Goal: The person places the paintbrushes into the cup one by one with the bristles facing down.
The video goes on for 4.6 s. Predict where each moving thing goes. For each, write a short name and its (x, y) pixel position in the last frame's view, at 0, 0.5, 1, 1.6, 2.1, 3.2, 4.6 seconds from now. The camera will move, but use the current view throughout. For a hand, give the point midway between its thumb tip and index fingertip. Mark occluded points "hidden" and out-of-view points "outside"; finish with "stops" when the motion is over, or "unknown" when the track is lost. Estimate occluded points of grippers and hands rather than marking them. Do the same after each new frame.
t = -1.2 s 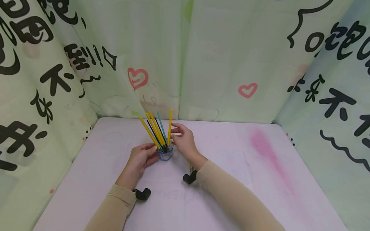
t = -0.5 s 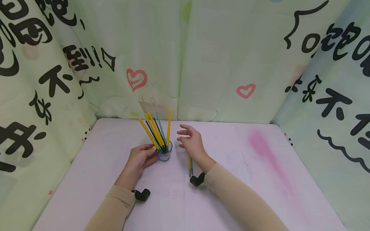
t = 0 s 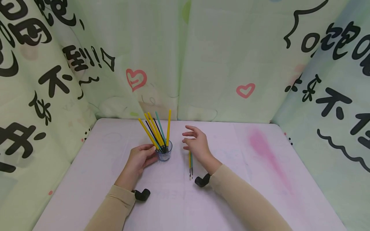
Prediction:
teal paintbrush: (192, 160) (192, 160) (192, 160) (192, 160) (192, 160) (191, 158) (191, 146)
right hand: (189, 132) (194, 134) (199, 138) (197, 145) (196, 147) (198, 146) (197, 135)

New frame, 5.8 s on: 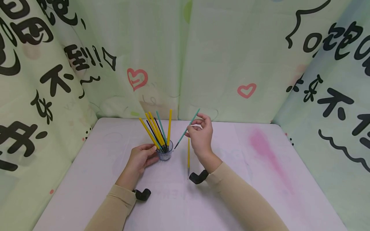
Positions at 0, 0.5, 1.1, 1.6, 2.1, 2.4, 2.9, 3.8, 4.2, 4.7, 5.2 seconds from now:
teal paintbrush: (187, 129) (180, 128) (175, 131) (174, 133) stops
right hand: (197, 120) (190, 119) (183, 124) (181, 125) (184, 128) (186, 131) (190, 135) (193, 144) (193, 147) stops

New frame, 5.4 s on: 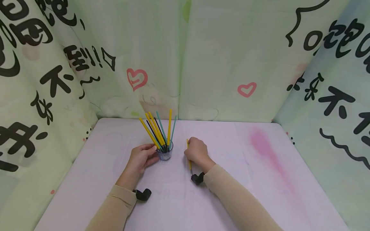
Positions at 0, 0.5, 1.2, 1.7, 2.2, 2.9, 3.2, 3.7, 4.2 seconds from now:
thin yellow paintbrush: (190, 158) (190, 157) (189, 147) (189, 138) (187, 129) (178, 131) (177, 132) stops
right hand: (194, 148) (194, 147) (195, 136) (198, 127) (197, 120) (187, 124) (185, 126) (183, 131) (185, 136)

